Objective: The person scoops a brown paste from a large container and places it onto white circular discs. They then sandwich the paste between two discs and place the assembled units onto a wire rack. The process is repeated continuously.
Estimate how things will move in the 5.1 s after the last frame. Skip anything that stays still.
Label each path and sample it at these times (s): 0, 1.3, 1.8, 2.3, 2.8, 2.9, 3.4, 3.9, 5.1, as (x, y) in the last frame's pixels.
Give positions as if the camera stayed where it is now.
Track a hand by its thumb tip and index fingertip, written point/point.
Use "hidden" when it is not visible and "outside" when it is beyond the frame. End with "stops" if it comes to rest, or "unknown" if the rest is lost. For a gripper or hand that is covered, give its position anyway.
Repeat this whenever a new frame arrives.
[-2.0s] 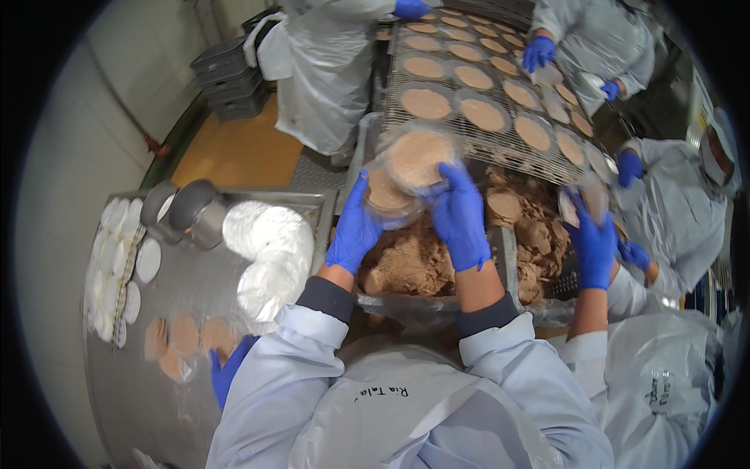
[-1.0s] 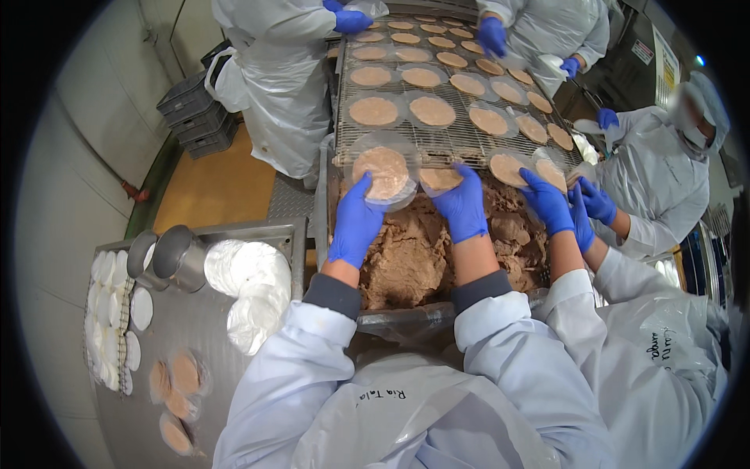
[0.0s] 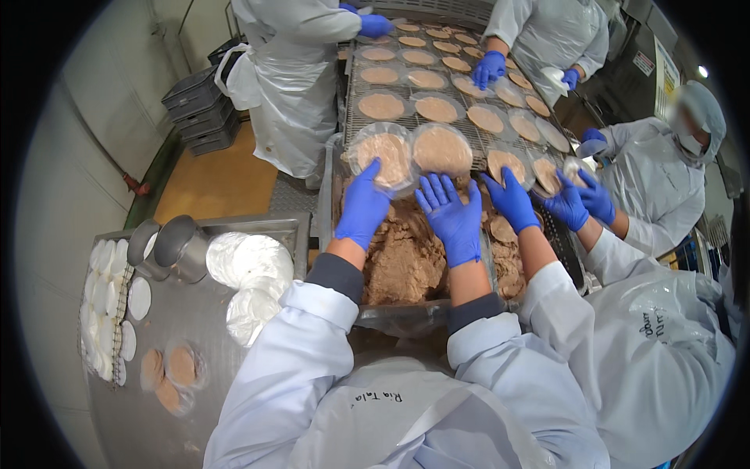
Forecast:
stack of patties on plastic discs: (382, 161) (375, 170) (177, 369) (177, 369) hidden hidden hidden hidden hidden
stack of patties on plastic discs: hidden (367, 139) (367, 139) (367, 139) (379, 181) (371, 183) (381, 181) (347, 187) (171, 361)
stack of patties on plastic discs: (436, 109) (453, 161) (393, 189) (449, 158) (490, 126) (406, 157) hidden hidden hidden
stack of patties on plastic discs: hidden hidden hidden hidden hidden hidden hidden (384, 116) (377, 194)
left hand: (382, 168)/(387, 158) (385, 166)/(388, 160) (259, 318)/(256, 310) (332, 193)/(337, 185) (338, 172)/(374, 164) (342, 168)/(375, 159) (355, 162)/(379, 159) (342, 191)/(358, 182) (364, 189)/(375, 182)
right hand: (478, 178)/(449, 172) (474, 164)/(462, 154) (406, 191)/(402, 185) (471, 159)/(450, 156) (503, 136)/(490, 122) (432, 160)/(435, 149) (480, 174)/(464, 175) (388, 187)/(377, 182) (483, 131)/(476, 124)

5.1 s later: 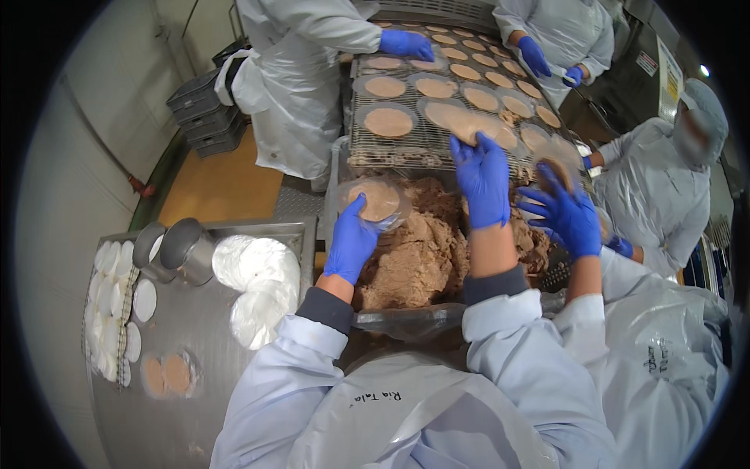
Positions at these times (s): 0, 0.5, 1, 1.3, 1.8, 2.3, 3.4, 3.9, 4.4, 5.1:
stack of patties on plastic discs: (375, 200) (339, 208) (380, 182) (343, 208) (375, 178) (252, 265) (162, 434) stops
stack of patties on plastic discs: hidden hidden hidden hidden hidden hidden (389, 177) (375, 209) (388, 161) (178, 338)
left hand: (363, 195)/(373, 188) (318, 193)/(331, 190) (376, 187)/(381, 179) (335, 207)/(346, 198) (360, 159)/(372, 155) (241, 276)/(250, 264) (394, 185)/(393, 164) (362, 197)/(374, 194) (381, 162)/(387, 158) (196, 346)/(180, 341)
right hand: (479, 134)/(472, 127) (423, 161)/(436, 137) (452, 154)/(455, 142) (386, 135)/(397, 117) (464, 164)/(450, 172) (407, 241)/(415, 236) (471, 170)/(464, 168) (426, 178)/(423, 175) (465, 166)/(459, 167) (387, 184)/(376, 185)

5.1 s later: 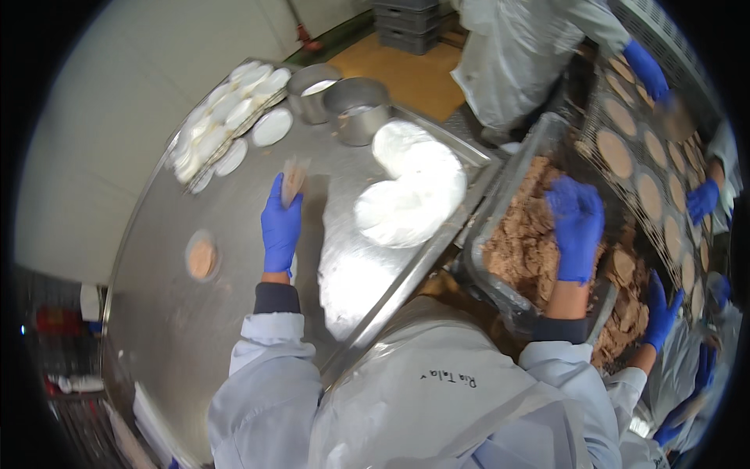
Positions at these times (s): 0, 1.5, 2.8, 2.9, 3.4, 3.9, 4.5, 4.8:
stack of patties on plastic discs: (293, 182) (273, 216) stops
stack of patties on plastic discs: hidden (584, 177) (601, 168) (574, 178) (236, 280) stops
stack of patties on plastic discs: hidden hidden hidden hidden (607, 151) (607, 151) (564, 167) (535, 183)
left hand: (306, 200)/(292, 185) (567, 148)/(574, 154) (591, 176)/(591, 175) (560, 176)/(561, 174) (356, 225)/(349, 211) (545, 163)/(546, 159) (542, 156)/(548, 156) (517, 154)/(530, 162)
right hand: (588, 189)/(575, 180) (629, 212)/(650, 198) (639, 227)/(634, 214) (633, 237)/(631, 224) (568, 200)/(561, 193) (645, 224)/(635, 210) (669, 208)/(662, 199) (616, 246)/(602, 236)

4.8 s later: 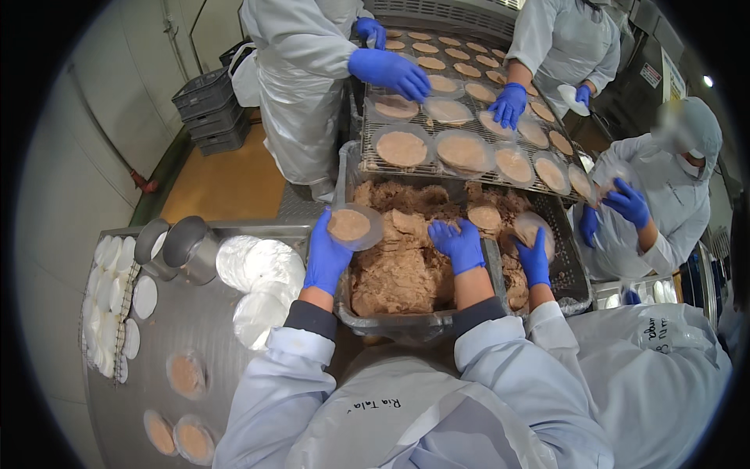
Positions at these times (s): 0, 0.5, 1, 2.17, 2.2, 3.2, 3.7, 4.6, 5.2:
stack of patties on plastic discs: (350, 225) (395, 185) (238, 299) hidden hidden hidden outside stops
stack of patties on plastic discs: hidden hidden hidden (358, 212) (353, 215) (363, 189) (385, 176) (199, 419) (199, 419)
stack of patties on plastic discs: hidden hidden hidden hidden hidden hidden hidden (396, 138) (392, 178)
left hand: (330, 207)/(348, 203) (382, 182)/(389, 179) (250, 290)/(251, 275) (336, 205)/(356, 197) (331, 205)/(351, 198) (354, 191)/(364, 183) (377, 158)/(394, 157) (259, 309)/(261, 302) (389, 184)/(393, 167)
right hand: (470, 210)/(455, 211) (482, 179)/(474, 172) (355, 197)/(347, 192) (407, 178)/(389, 175) (406, 176)/(394, 170) (393, 198)/(384, 189) (470, 158)/(451, 161) (374, 226)/(372, 222) (460, 188)/(457, 183)

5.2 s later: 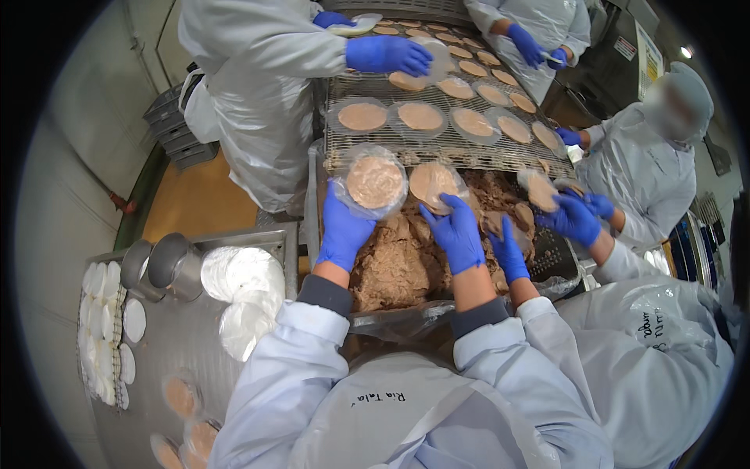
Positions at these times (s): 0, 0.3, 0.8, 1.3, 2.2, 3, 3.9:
stack of patties on plastic discs: (374, 182) (363, 197) (357, 189) (327, 221) (157, 425) stops
stack of patties on plastic discs: hidden hidden hidden hidden hidden (363, 150) (332, 225)
left hand: (371, 189)/(375, 170) (330, 184)/(359, 176) (329, 170)/(355, 167) (321, 205)/(334, 196) (166, 296)/(165, 283) (335, 172)/(348, 164) (313, 211)/(328, 206)
right hand: (446, 188)/(443, 182) (390, 188)/(394, 168) (462, 169)/(448, 167) (396, 181)/(392, 167) (446, 166)/(438, 162) (433, 191)/(431, 187) (385, 251)/(396, 236)

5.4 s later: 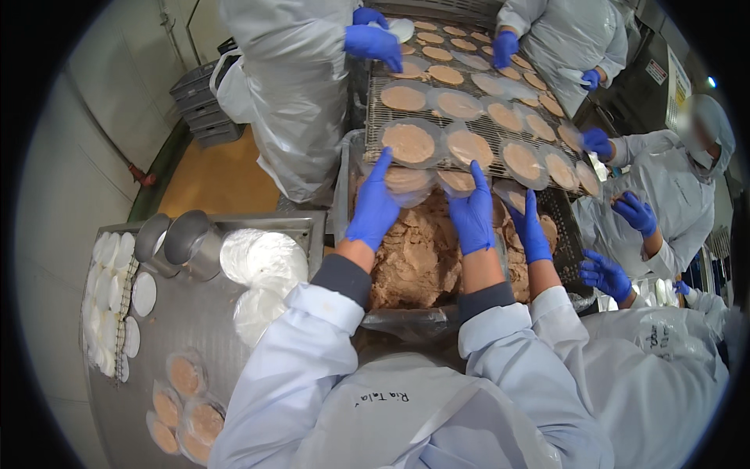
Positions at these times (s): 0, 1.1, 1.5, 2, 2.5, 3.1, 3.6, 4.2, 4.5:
stack of patties on plastic discs: (405, 182) outside stops
stack of patties on plastic discs: hidden (412, 140) (409, 163) (403, 196) (412, 172) (189, 325) (240, 317) (240, 317) (226, 321)
stack of patties on plastic discs: hidden hidden (476, 130) (476, 130) (470, 161) (452, 203) (470, 174) (391, 226) (410, 226)
left hand: (389, 148)/(408, 147) (238, 233)/(248, 222) (399, 170)/(399, 166) (379, 199)/(388, 191) (395, 158)/(402, 156) (201, 322)/(190, 312) (408, 221)/(401, 203) (372, 239)/(350, 223) (239, 324)/(231, 310)
right hand: (476, 163)/(466, 155) (463, 192)/(446, 186) (474, 179)/(472, 170) (445, 197)/(422, 180) (491, 165)/(475, 160) (472, 202)/(461, 194) (505, 176)/(477, 162) (455, 209)/(420, 203) (434, 211)/(423, 205)

